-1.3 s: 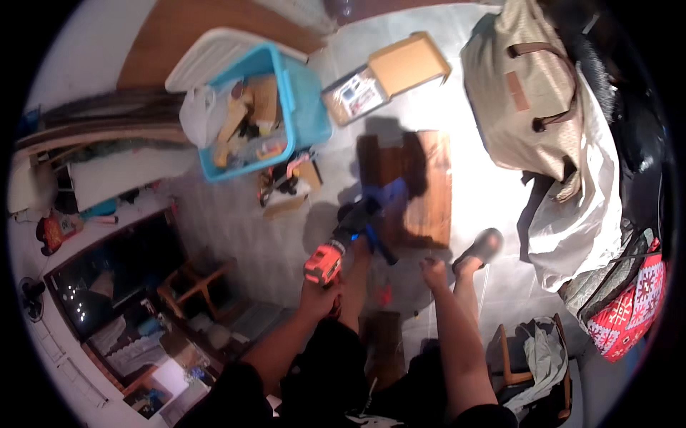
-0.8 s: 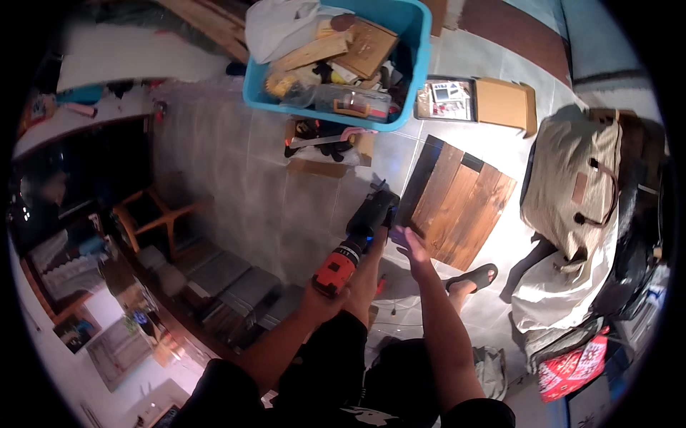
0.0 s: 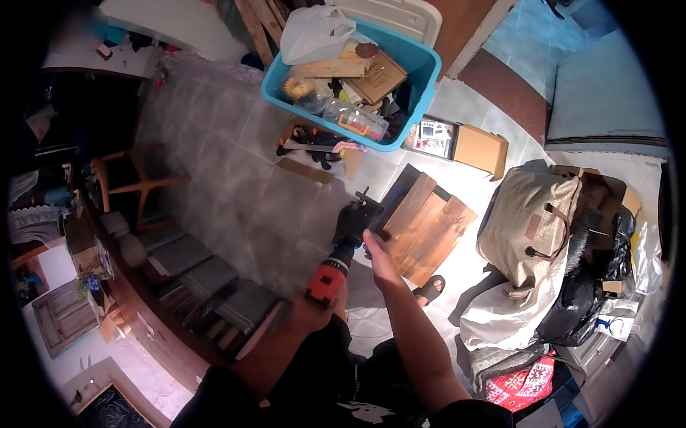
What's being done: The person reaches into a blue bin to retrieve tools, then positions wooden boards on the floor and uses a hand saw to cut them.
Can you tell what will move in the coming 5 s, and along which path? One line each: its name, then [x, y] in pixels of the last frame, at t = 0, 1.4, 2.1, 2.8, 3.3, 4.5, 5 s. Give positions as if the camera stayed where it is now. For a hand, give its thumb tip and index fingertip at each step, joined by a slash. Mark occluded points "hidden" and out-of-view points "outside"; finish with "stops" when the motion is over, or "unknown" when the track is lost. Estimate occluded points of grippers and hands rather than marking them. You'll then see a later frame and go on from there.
red cordless drill: [327, 282] [184, 424] [175, 386] [193, 362] [199, 359] [197, 367] [192, 369]
black saw attachment with side handle: [355, 221] [166, 322] [153, 358] [180, 350] [182, 342] [179, 342] [168, 361]
left hand: [335, 295]/[332, 287] [215, 424]/[201, 410] [180, 377]/[180, 377] [190, 347]/[191, 349] [191, 344]/[194, 345] [207, 359]/[209, 372] [171, 347]/[187, 350]
right hand: [366, 231]/[361, 232] [182, 354]/[206, 334] [156, 373]/[169, 371] [192, 365]/[192, 361] [197, 355]/[196, 352] [166, 332]/[163, 329] [152, 344]/[151, 339]

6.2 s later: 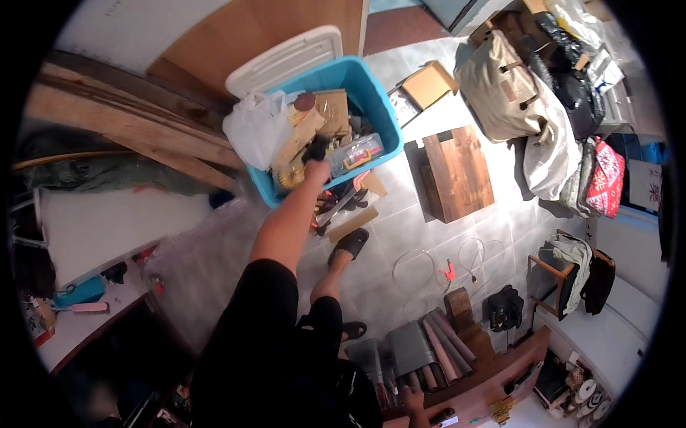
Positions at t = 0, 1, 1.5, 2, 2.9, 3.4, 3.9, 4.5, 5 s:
black saw attachment with side handle: [316, 149] [346, 108] stops
left hand: [329, 163]/[330, 171] [319, 155]/[318, 150] [359, 153]/[345, 147] [355, 167]/[341, 150] [329, 170]/[326, 161] [339, 163]/[339, 149] [319, 174]/[313, 164] [354, 149]/[355, 143] [354, 141]/[351, 140]
right hand: [404, 386]/[402, 391] [396, 335]/[410, 321] [400, 311]/[413, 298] [406, 307]/[416, 296] [402, 306]/[414, 296] [402, 304]/[413, 296] [408, 303]/[416, 295] [386, 259]/[388, 254] [391, 241]/[392, 245]

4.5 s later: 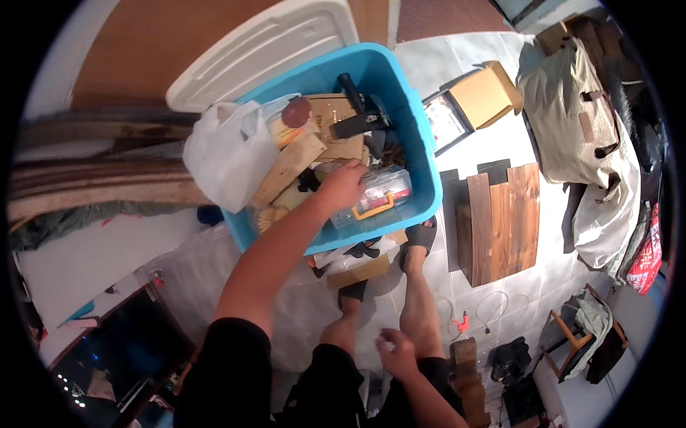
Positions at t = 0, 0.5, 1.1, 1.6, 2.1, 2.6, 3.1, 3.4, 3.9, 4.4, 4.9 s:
orange hacksaw: hidden hidden hidden [351, 177] [439, 313] [517, 263] [519, 179] [531, 192] stops
left hand: [361, 184]/[364, 174] [368, 156]/[366, 153] [362, 167]/[361, 163] [338, 190]/[326, 193] [386, 347]/[380, 342] [497, 302]/[495, 296] [506, 194]/[509, 195] [531, 199]/[523, 201] [535, 202]/[527, 208] stops
right hand: [379, 345]/[384, 335] [388, 335]/[390, 331] [392, 332]/[393, 328] [385, 338]/[387, 331] [433, 335]/[420, 335] [508, 288]/[499, 289] [523, 238]/[529, 222] [521, 234]/[530, 215] [514, 237]/[513, 220] [513, 237]/[510, 226] [514, 236]/[510, 229]

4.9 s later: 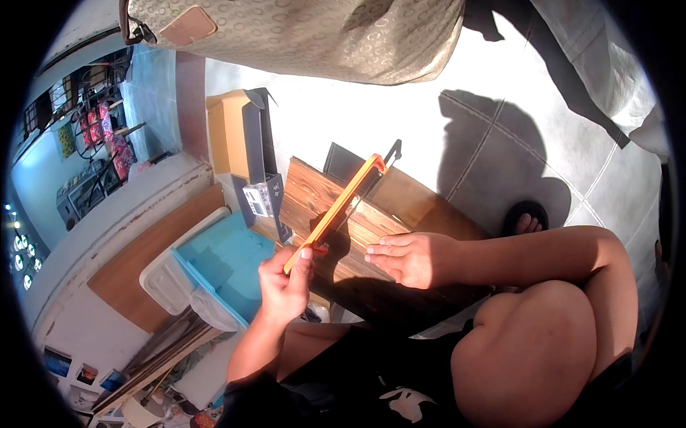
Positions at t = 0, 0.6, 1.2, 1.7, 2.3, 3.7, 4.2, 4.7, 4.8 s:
orange hacksaw: [339, 208] [332, 217] [346, 203] [335, 206] [355, 191] [332, 220] [355, 195] [350, 203] [346, 208]
left hand: [307, 248]/[319, 254] [302, 252]/[313, 266] [319, 240]/[325, 253] [308, 240]/[315, 256] [326, 226]/[330, 242] [303, 256]/[306, 270] [325, 235]/[327, 248] [320, 244]/[320, 255] [319, 247]/[319, 258]

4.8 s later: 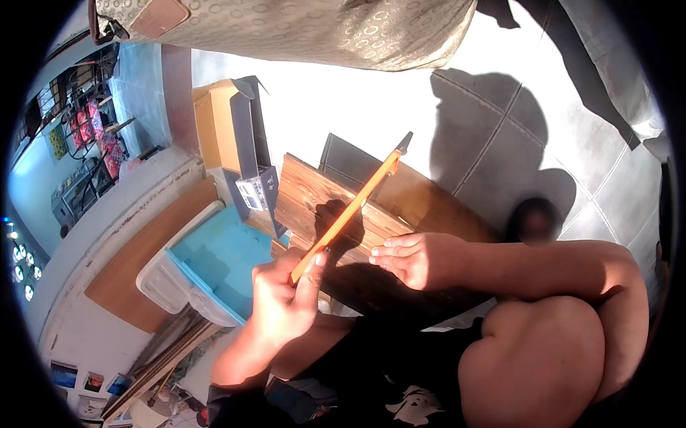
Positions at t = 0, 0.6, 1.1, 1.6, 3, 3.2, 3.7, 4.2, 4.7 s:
orange hacksaw: [350, 210] [342, 214] [343, 215] [350, 209] [329, 225] [324, 226] [327, 233] [361, 195] [335, 214]
left hand: [321, 255]/[320, 265] [308, 257]/[312, 268] [308, 264]/[313, 265] [322, 252]/[318, 267] [296, 269]/[309, 279] [298, 271]/[309, 279] [307, 266]/[311, 278] [337, 231]/[335, 252] [319, 243]/[320, 265]

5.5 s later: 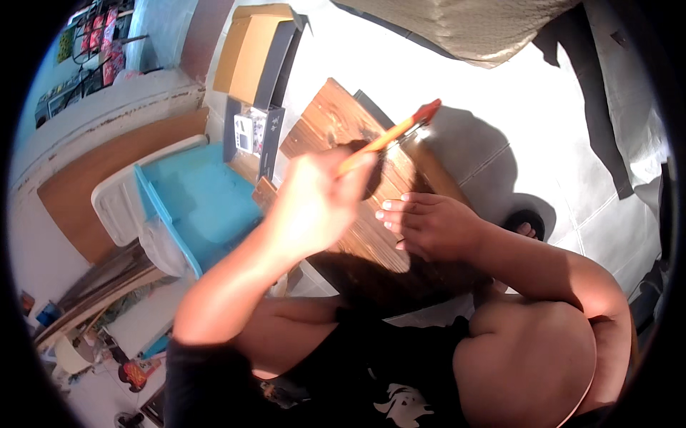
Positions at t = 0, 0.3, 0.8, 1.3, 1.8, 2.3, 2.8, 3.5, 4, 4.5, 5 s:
orange hacksaw: [386, 139] [356, 148] [371, 151] [375, 150] [360, 161] [378, 157] [381, 138] [379, 151] [389, 145] [391, 147] [378, 152]
left hand: [363, 162]/[346, 194] [335, 170]/[324, 204] [365, 160]/[341, 192] [353, 176]/[345, 197] [343, 185]/[325, 208] [363, 173]/[342, 199] [357, 168]/[339, 193] [348, 185]/[340, 200] [353, 185]/[348, 195] [357, 179]/[355, 186] [338, 187]/[338, 197]
right hand: [404, 246]/[393, 221] [402, 243]/[389, 219] [405, 243]/[392, 218] [405, 244]/[391, 220] [406, 249]/[399, 208] [396, 204]/[443, 184] [399, 203]/[438, 182] [394, 207]/[434, 187] stops

